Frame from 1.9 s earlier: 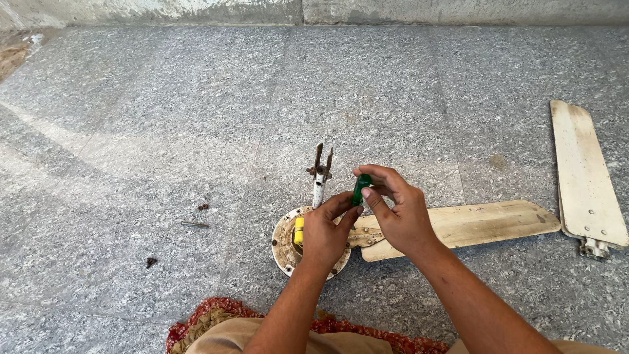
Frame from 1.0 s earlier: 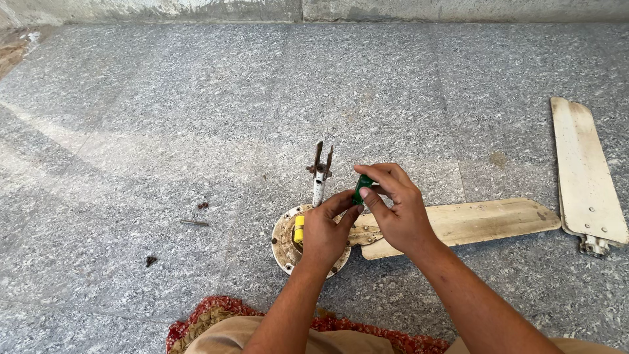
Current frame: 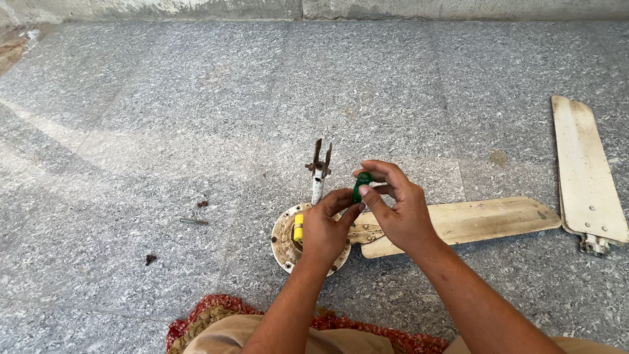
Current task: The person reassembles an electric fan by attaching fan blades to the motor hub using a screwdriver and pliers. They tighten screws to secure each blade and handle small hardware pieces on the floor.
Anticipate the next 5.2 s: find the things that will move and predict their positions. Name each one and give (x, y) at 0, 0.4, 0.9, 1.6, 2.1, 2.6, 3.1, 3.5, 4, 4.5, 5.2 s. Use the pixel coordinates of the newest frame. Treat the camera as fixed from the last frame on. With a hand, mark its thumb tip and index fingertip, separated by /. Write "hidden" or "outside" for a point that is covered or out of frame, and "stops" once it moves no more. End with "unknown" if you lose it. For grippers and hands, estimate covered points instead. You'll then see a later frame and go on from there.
green-handled screwdriver: (360, 190) (362, 190) (360, 191) (359, 193) (360, 193) (360, 194) (360, 194) (361, 194) (362, 192) (384, 182) (391, 183)
left hand: (360, 209)/(356, 194) (362, 210)/(358, 194) (361, 210)/(356, 193) (361, 211)/(354, 197) (363, 211)/(354, 200) (361, 211)/(358, 193) (360, 210)/(357, 190) (359, 211)/(358, 193) (356, 208)/(350, 196) (355, 214)/(356, 198) (343, 211)/(346, 202)
right hand: (362, 189)/(361, 166) (363, 189)/(357, 167) (361, 190)/(355, 169) (359, 192)/(354, 173) (361, 191)/(353, 175) (368, 188)/(355, 175) (366, 187)/(354, 174) (368, 187)/(355, 175) (366, 188)/(357, 167) (405, 167)/(403, 150) (418, 181)/(422, 173)

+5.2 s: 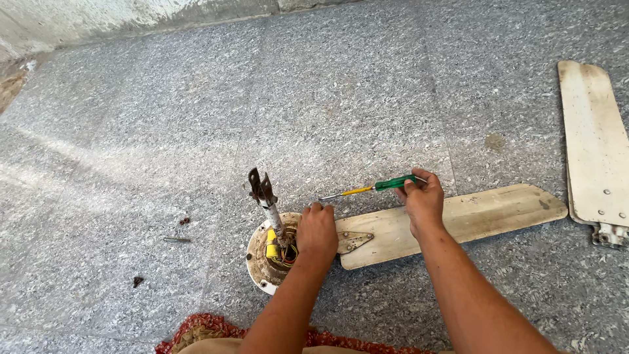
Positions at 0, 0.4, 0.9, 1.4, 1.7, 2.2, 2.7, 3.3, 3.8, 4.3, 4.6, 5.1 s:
small dark screw: hidden hidden hidden hidden (339, 207) (339, 212) (336, 232) (289, 255) (173, 258) (138, 274) stops
left hand: (324, 222)/(329, 211) (321, 219)/(321, 222) (316, 221)/(319, 224) (323, 215)/(322, 215) (335, 210)/(335, 206) (339, 218)/(339, 208) (334, 241)/(336, 232) (283, 268)/(289, 258) (175, 264)/(181, 253) (138, 281)/(141, 275) (140, 286)/(139, 283) (139, 279)/(134, 276)
right hand: (407, 181)/(412, 171) (397, 186)/(407, 172) (376, 193)/(381, 180) (370, 195)/(367, 189) (352, 205)/(348, 200) (345, 216)/(340, 209) (345, 234)/(342, 229) (301, 260)/(295, 251) (182, 275)/(177, 260) (153, 281)/(145, 272) (158, 286)/(144, 276) (168, 284)/(153, 273)

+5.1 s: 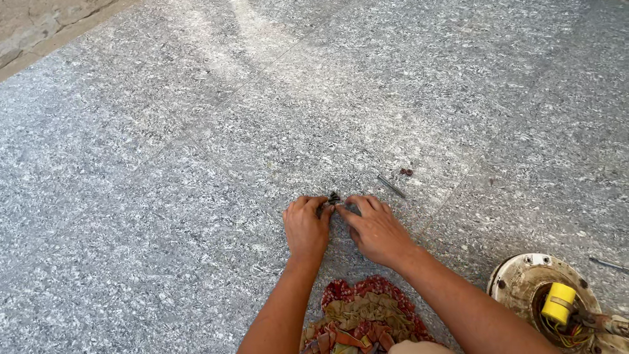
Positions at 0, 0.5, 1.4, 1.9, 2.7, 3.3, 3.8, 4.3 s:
green-handled screwdriver: (617, 266) (617, 266) (617, 266) (617, 266) (617, 266) (617, 266) (617, 266) outside
left hand: (330, 207)/(324, 200) (331, 202)/(327, 190) (427, 245)/(410, 210) (561, 305)/(556, 252) outside outside (587, 273)/(591, 246) (585, 275)/(589, 265)
right hand: (355, 230)/(341, 208) (357, 225)/(343, 201) (437, 251)/(437, 210) (583, 329)/(597, 273) outside outside (628, 293)/outside outside

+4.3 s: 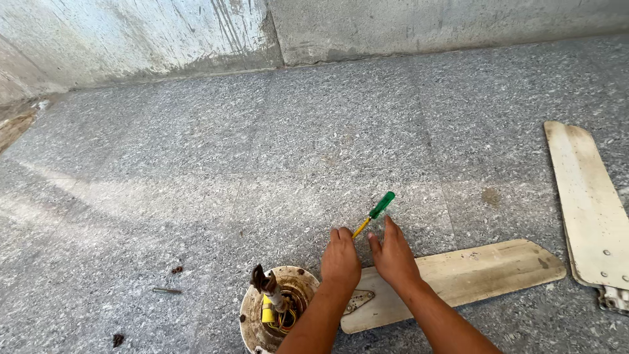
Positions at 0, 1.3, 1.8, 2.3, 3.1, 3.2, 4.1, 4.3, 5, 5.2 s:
green-handled screwdriver: (370, 217) (357, 276) (347, 288) (345, 289) (339, 280) (337, 282) stops
round fan motor hub with downrod: (280, 310) (280, 310) (280, 310) (280, 310) (280, 310) (280, 310) (283, 324) stops
cream fan blade: (456, 278) (456, 278) (456, 278) (456, 278) (456, 278) (456, 278) (455, 260) (456, 262) stops
left hand: (349, 250)/(347, 240) (326, 312)/(326, 293) (324, 310)/(325, 292) (325, 310)/(326, 292) (335, 308)/(335, 297) (337, 308)/(334, 298) (339, 305)/(333, 302) (340, 306)/(331, 303) (338, 305)/(336, 298) (337, 303)/(335, 297)
right hand: (370, 233)/(389, 216) (352, 282)/(359, 271) (349, 290)/(344, 276) (350, 293)/(338, 281) (323, 303)/(329, 279) (320, 294)/(332, 275) (320, 301)/(323, 282) (320, 303)/(319, 280) (314, 303)/(322, 284) (314, 300)/(322, 285)

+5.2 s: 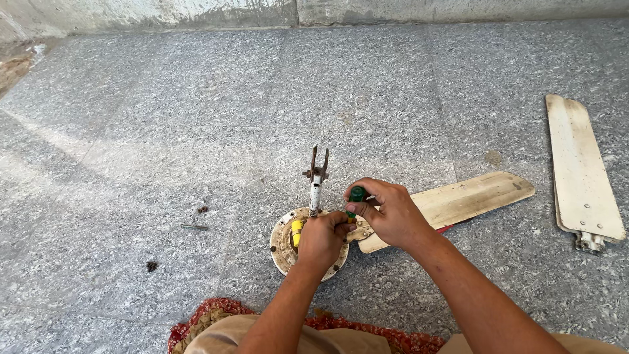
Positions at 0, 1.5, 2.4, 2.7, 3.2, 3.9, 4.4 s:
green-handled screwdriver: (354, 204) (362, 211) (352, 221) (354, 221) (346, 226) (353, 223) (355, 224)
cream fan blade: (448, 205) (457, 225) (453, 222) stops
left hand: (351, 226)/(350, 222) (321, 228)/(298, 217) (322, 218)/(306, 206) (324, 222)/(306, 211) (322, 224)/(306, 211) (330, 234)/(290, 203) (337, 233)/(322, 249)
right hand: (343, 207)/(347, 199) (356, 203)/(360, 202) (366, 187)/(367, 207) (375, 188)/(378, 207) (359, 195)/(365, 215) (357, 203)/(356, 205) (360, 204)/(355, 197)

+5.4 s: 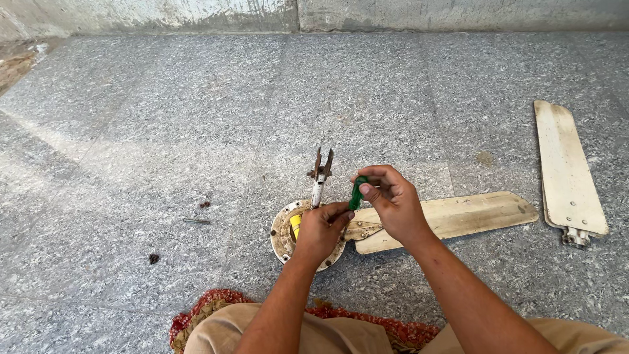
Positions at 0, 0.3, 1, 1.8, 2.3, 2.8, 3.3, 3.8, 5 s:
right hand: (362, 186)/(359, 173) (355, 190)/(352, 174) (356, 188)/(351, 175) (351, 191)/(347, 175) (351, 190)/(348, 176) (353, 188)/(354, 177) (355, 186)/(353, 172) (358, 184)/(354, 167) (348, 195)/(348, 177)

